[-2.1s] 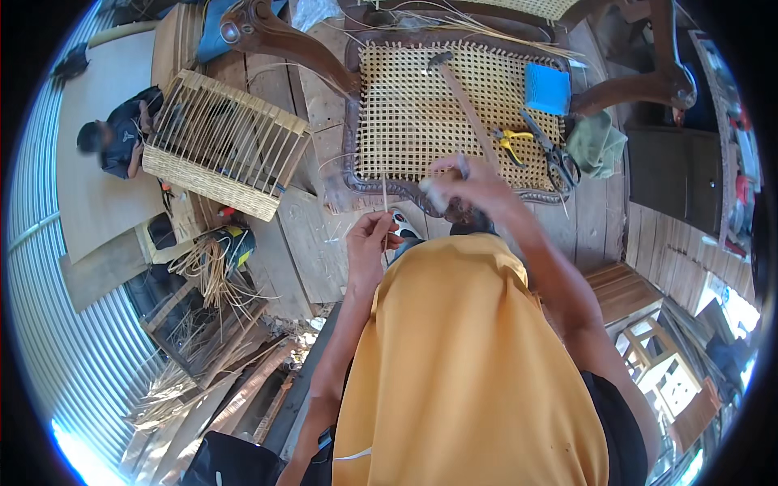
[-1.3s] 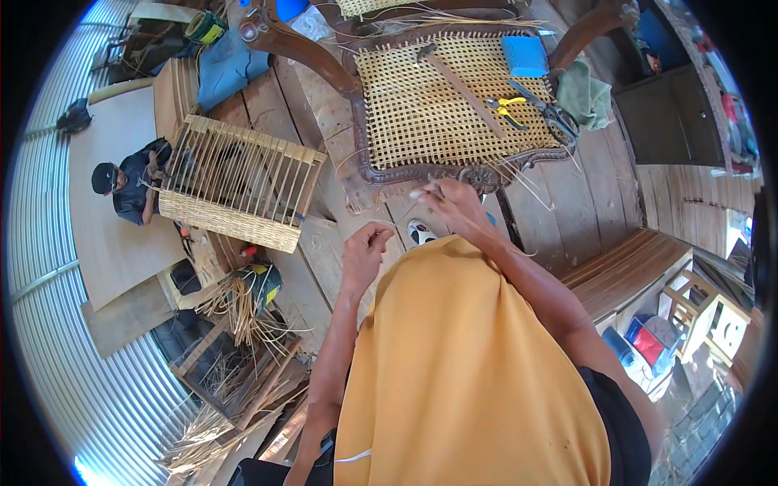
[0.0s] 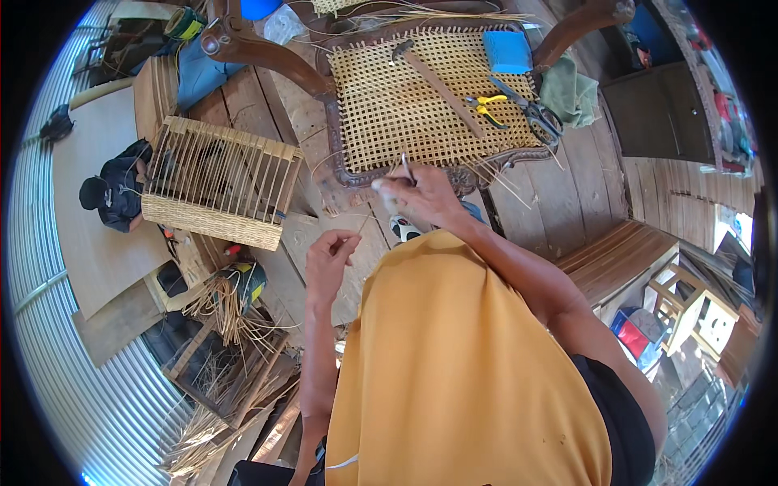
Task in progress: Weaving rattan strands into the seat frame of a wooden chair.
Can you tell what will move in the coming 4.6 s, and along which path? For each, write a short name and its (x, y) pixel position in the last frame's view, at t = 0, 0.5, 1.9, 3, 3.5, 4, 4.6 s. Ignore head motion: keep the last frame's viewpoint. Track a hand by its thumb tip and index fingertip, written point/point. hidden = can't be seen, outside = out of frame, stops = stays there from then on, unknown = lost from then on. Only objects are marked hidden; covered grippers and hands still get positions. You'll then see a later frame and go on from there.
small knife with dark handle: (411, 177) (491, 80) (475, 149) (504, 31) (491, 27) (479, 26) (415, 123)
small white rag: (384, 193) (469, 90) stops
thin rattan strand: (362, 226) (288, 318) (317, 221) (368, 190) (358, 187) (349, 188) (390, 153)
hammer with wooden handle: (438, 86) (438, 86) (461, 147) (461, 135) stops
left hand: (353, 241)/(353, 238) (277, 308)/(280, 309) (315, 221)/(310, 221) (352, 197)/(355, 195) (353, 193)/(353, 193) (348, 196)/(346, 199) (374, 159)/(365, 151)
right hand: (383, 184)/(383, 184) (462, 83)/(468, 87) (480, 156)/(478, 145) (497, 44)/(503, 45) (485, 36)/(489, 35) (473, 36)/(481, 35) (405, 134)/(408, 136)

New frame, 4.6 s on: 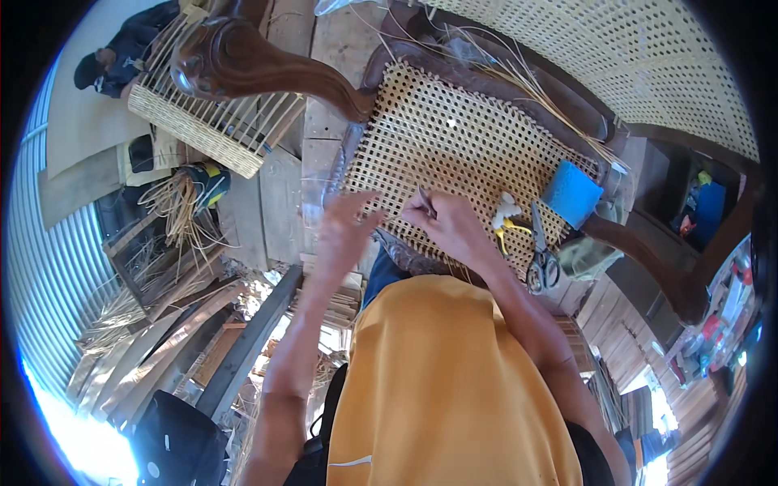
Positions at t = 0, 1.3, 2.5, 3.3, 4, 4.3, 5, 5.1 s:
small knife with dark handle: (429, 205) (421, 158) (422, 154) (411, 138) (391, 160) (391, 158) (397, 164) (391, 155)
thin rattan strand: (387, 219) (399, 162) (382, 128) (231, 154) outside (374, 22) (480, 34) (481, 34)
left hand: (368, 211)/(365, 197) (393, 165)/(389, 160) (372, 138)/(377, 132) (243, 157)/(239, 156) outside (370, 17)/(370, 21) (456, 90)/(463, 91) (461, 89)/(464, 87)
right hand: (412, 214)/(414, 212) (409, 164)/(418, 162) (424, 158)/(428, 153) (414, 142)/(419, 141) (394, 165)/(399, 169) (391, 166)/(397, 170) (394, 168)/(394, 173) (390, 161)/(386, 164)

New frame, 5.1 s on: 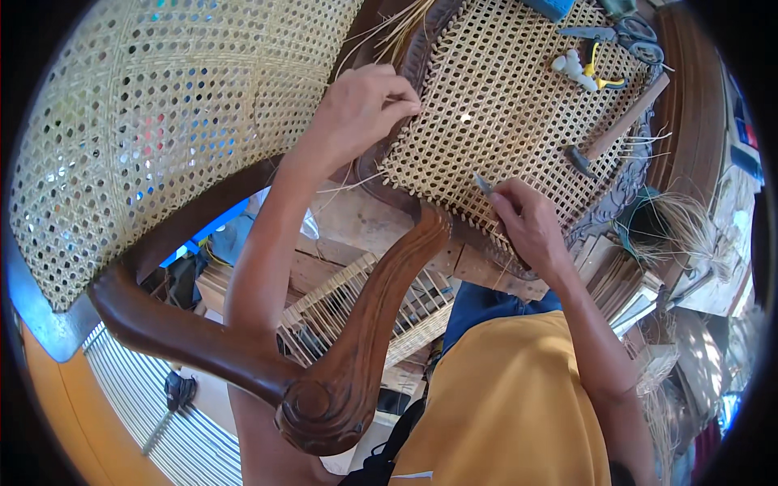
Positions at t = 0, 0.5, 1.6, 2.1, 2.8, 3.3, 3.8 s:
small knife with dark handle: (490, 192) (478, 198) (476, 198) (479, 200) (479, 208) stops
thin rattan strand: (334, 84) (275, 86) (298, 56) (318, 65) (299, 82) (310, 105) (307, 102)
left hand: (413, 107)/(410, 102) (423, 88)/(417, 79) (426, 88)/(422, 81) (401, 113)/(393, 112) (402, 121)/(398, 117) (408, 125)/(406, 122) (411, 119)/(405, 113)
right hand: (496, 196)/(499, 199) (482, 202)/(484, 210) (480, 204)/(482, 209) (483, 203)/(486, 212) (484, 209)/(488, 220) stops

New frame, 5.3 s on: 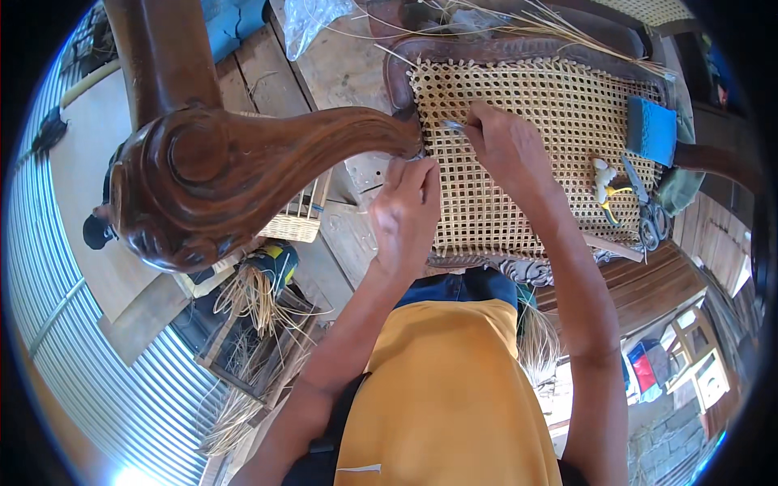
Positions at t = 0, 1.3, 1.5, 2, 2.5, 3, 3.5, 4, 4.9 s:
small knife with dark handle: (459, 128) (439, 124) (436, 124) (436, 122) (492, 106) (473, 120) (452, 136) (429, 127) (425, 126)
thin rattan strand: (419, 154) (394, 115) stops
left hand: (431, 174)/(432, 170) (408, 131)/(405, 134) (406, 129)/(402, 132) (404, 128)/(399, 129) (403, 134)/(403, 136) (403, 132)/(402, 133) stops
right hand: (472, 127)/(479, 125) (450, 110)/(449, 108) (449, 113)/(446, 107) (448, 108)/(445, 106) (438, 103)/(434, 99) (433, 103)/(428, 96) (436, 115)/(426, 105) (431, 109)/(427, 103) (440, 106)/(432, 99)

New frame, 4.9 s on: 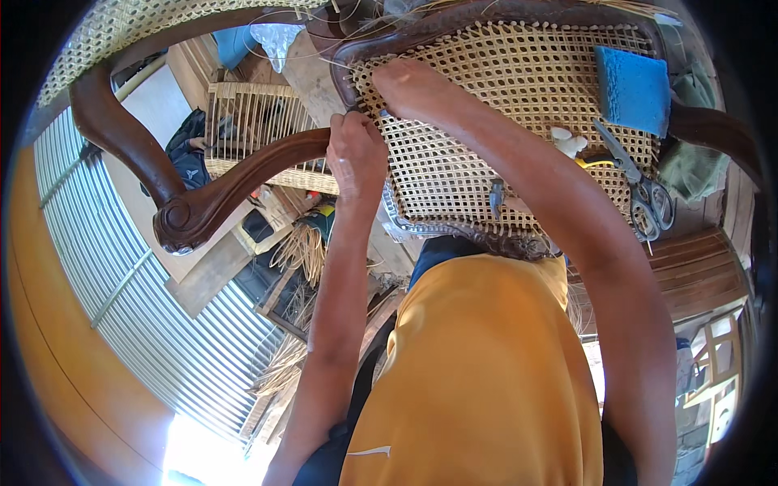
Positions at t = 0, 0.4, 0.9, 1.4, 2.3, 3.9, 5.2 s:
small knife with dark handle: (384, 113) (387, 111) (391, 121) (396, 119) (404, 119) stops
thin rattan strand: (354, 109) (357, 108) (375, 128) (377, 128) (342, 126) (364, 119) (365, 119)
left hand: (368, 121)/(366, 121) (372, 124)/(370, 126) (382, 142)/(379, 135) (391, 144)/(384, 130) (372, 130)/(372, 133) (372, 136)/(370, 131) (372, 131)/(370, 127)
right hand: (395, 93)/(390, 86) (394, 92)/(387, 86) (401, 118)/(396, 112) (408, 125)/(411, 115) (417, 123)/(415, 112) stops

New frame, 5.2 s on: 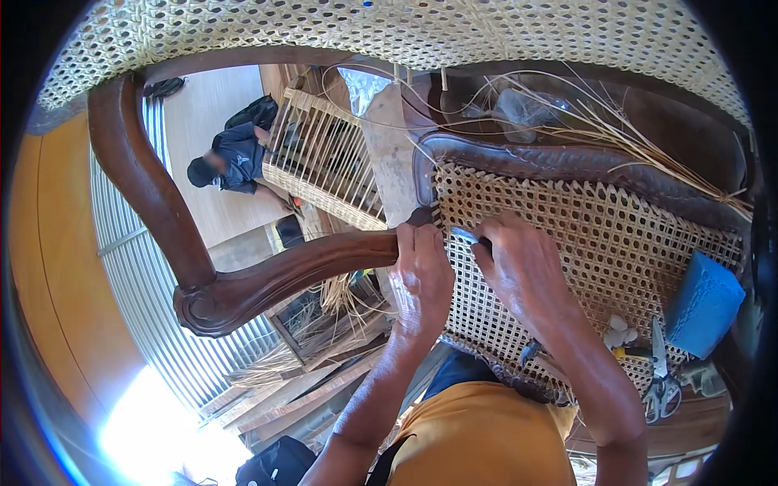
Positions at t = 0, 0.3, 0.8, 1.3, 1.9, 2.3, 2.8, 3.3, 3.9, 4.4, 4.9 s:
small knife with dark handle: (474, 238) (474, 239) (467, 241) (481, 236) hidden hidden hidden hidden hidden hidden (596, 197)
thin rattan strand: (433, 221) (434, 220) (435, 218) (436, 214) hidden hidden hidden hidden (430, 197) (436, 196) (426, 251)
left hand: (436, 237)/(436, 232) (437, 235)/(436, 233) (438, 234)/(438, 234) (440, 233)/(440, 239) (437, 215)/(439, 208) (441, 210)/(436, 202) (440, 212)/(434, 203) (439, 212)/(431, 200) (435, 213)/(434, 215) (443, 219)/(436, 208) (427, 264)/(426, 262)
right hand: (483, 249)/(486, 238) (484, 247)/(488, 239) (483, 255)/(487, 246) (495, 246)/(500, 238) (437, 209)/(439, 198) (417, 204)/(413, 185) (407, 199)/(394, 171) (417, 188)/(418, 176) (445, 201)/(440, 186) (448, 201)/(456, 193) (502, 181)/(509, 174)

